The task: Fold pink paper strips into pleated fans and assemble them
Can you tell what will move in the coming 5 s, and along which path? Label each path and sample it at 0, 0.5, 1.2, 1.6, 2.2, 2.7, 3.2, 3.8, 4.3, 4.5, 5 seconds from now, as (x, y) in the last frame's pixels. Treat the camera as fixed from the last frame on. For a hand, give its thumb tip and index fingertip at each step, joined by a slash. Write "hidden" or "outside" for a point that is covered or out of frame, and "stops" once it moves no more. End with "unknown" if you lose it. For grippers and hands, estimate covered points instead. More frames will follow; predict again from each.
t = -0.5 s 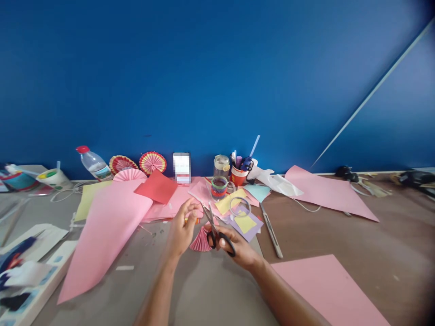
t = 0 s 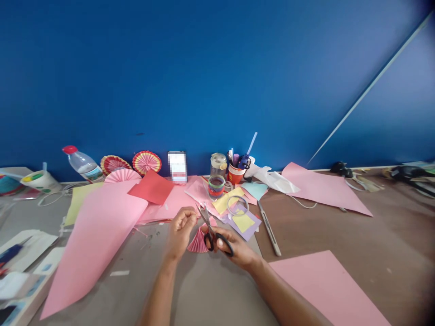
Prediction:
black-handled scissors: (211, 230) (211, 231) (213, 231) (214, 230) (237, 233) (247, 214) (244, 214) (242, 219) stops
thin piece of string: (199, 218) (199, 219) (202, 223) (203, 225) hidden hidden hidden (212, 220) (207, 222) (206, 222) (201, 224)
left hand: (196, 215)/(197, 218) (196, 223)/(194, 231) (196, 222)/(196, 227) (197, 221)/(198, 227) (168, 210)/(169, 212) (194, 213)/(196, 216) (209, 218)/(211, 222) (208, 222)/(213, 223) (189, 230)/(187, 240) (198, 228)/(197, 237) (186, 233)/(184, 243)
right hand: (219, 242)/(202, 237) (224, 241)/(203, 240) (227, 242)/(206, 241) (227, 240)/(206, 237) (245, 246)/(233, 229) (254, 223)/(247, 212) (252, 223)/(238, 208) (218, 226)/(212, 223) (238, 198)/(233, 189) (205, 224)/(197, 207) (219, 224)/(219, 228)

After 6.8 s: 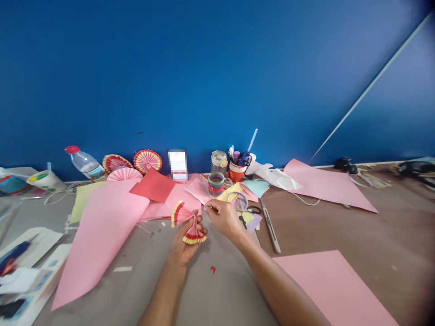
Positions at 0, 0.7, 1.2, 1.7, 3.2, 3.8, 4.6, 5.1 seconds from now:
pink pleated paper fan with red and yellow edge: (191, 223) (190, 221) (181, 216) (183, 219) (188, 225) (174, 220) (197, 228) (186, 221)
thin piece of string: (203, 206) (200, 215) (197, 218) (195, 225) hidden (188, 231) hidden hidden
left hand: (195, 219)/(196, 213) (196, 217)/(196, 214) (189, 214)/(190, 215) (185, 217)/(182, 211) (190, 223)/(194, 213) (181, 215)/(175, 211) (198, 226)/(197, 218) (184, 220)/(186, 213)
right hand: (208, 209)/(205, 215) (205, 216)/(202, 221) (201, 219)/(198, 223) (200, 224)/(198, 230) (198, 235)/(195, 241) (199, 233)/(197, 239) (215, 208)/(214, 214) (195, 243)/(194, 246)

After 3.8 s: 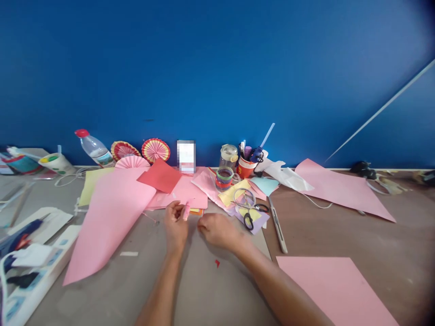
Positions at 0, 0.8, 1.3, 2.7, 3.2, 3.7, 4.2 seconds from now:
pink pleated paper fan with red and yellow edge: (186, 211) (211, 223) (200, 212) (187, 208) (193, 210) (203, 213) (207, 216)
thin piece of string: (194, 223) hidden hidden (196, 214) (203, 210) hidden hidden
left hand: (187, 206)/(181, 203) (205, 219)/(204, 211) (190, 212)/(192, 205) (195, 211)/(193, 210) (202, 211)/(198, 212) (206, 213)/(204, 214) (209, 216)/(207, 214)
right hand: (205, 226)/(202, 232) (222, 202)/(220, 208) (201, 236)/(200, 238) (204, 219)/(199, 223) (206, 214)/(206, 206) (204, 211)/(206, 210) (209, 210)/(209, 210)

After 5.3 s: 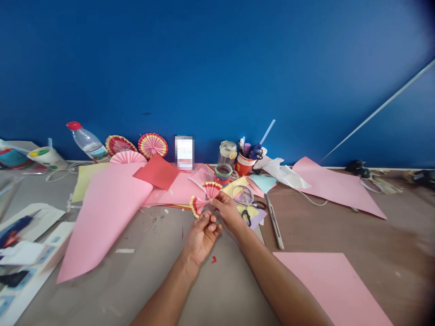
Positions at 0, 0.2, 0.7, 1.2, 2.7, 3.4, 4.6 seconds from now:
pink pleated paper fan with red and yellow edge: (206, 197) (207, 196) (210, 221) (208, 220) (207, 225) (207, 228) (202, 219)
left hand: (211, 214)/(211, 214) (212, 214)/(212, 217) (207, 215)/(211, 218) (204, 208)/(206, 209) (203, 209)/(199, 214) (206, 215)/(199, 214) (195, 209)/(194, 208)
right hand: (210, 200)/(213, 201) (211, 201)/(214, 202) (206, 208)/(213, 210) (207, 210)/(204, 209) (216, 200)/(209, 200) (205, 216)/(206, 221) (206, 208)/(206, 208)

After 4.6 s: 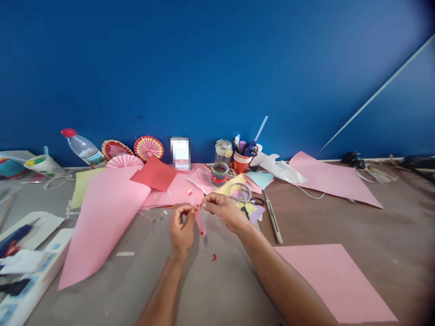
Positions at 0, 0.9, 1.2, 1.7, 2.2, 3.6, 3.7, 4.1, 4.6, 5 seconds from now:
pink pleated paper fan with red and yellow edge: (199, 218) (200, 220) (203, 220) (200, 220) (203, 217) (199, 222) (197, 224) (202, 223) (206, 224) (203, 224)
left hand: (192, 209)/(191, 208) (194, 210)/(191, 206) (196, 211)/(193, 206) (190, 211)/(189, 207) (191, 208)/(191, 206) (193, 207)/(195, 207) (194, 208)/(195, 208) (195, 207)/(197, 208) (203, 211)/(204, 213) (198, 208)/(196, 214)
right hand: (202, 207)/(203, 207) (205, 203)/(204, 206) (205, 208)/(201, 211) (208, 205)/(209, 209) (209, 200)/(209, 202) (199, 214)/(196, 208) (199, 216)/(196, 214) (201, 208)/(204, 210) (204, 201)/(208, 205) (204, 202)/(210, 207)

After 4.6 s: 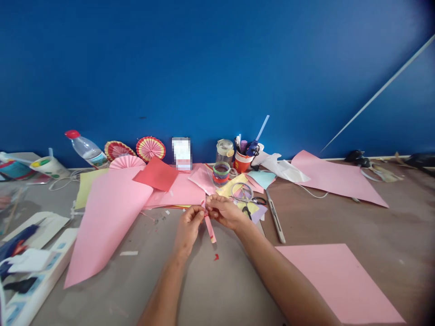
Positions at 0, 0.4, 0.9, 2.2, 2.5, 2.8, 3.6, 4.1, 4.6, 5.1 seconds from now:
pink pleated paper fan with red and yellow edge: (209, 224) (205, 223) (203, 223) (203, 233) (201, 230) (199, 224) (210, 225) (210, 225) (210, 225) (213, 229)
left hand: (205, 211)/(206, 212) (200, 207)/(198, 213) (199, 208)/(197, 214) (203, 210)/(200, 218) (198, 209)/(195, 216) (195, 208)/(193, 213) (205, 214)/(206, 216) (207, 212)/(206, 215) (204, 210)/(202, 213) (208, 212)/(207, 214)
right hand: (206, 200)/(210, 205) (206, 202)/(212, 207) (205, 209)/(206, 209) (212, 210)/(203, 209) (209, 208)/(203, 212) (210, 207)/(205, 211) (209, 201)/(212, 207) (218, 192)/(217, 189) (209, 208)/(212, 215) (205, 209)/(201, 207)

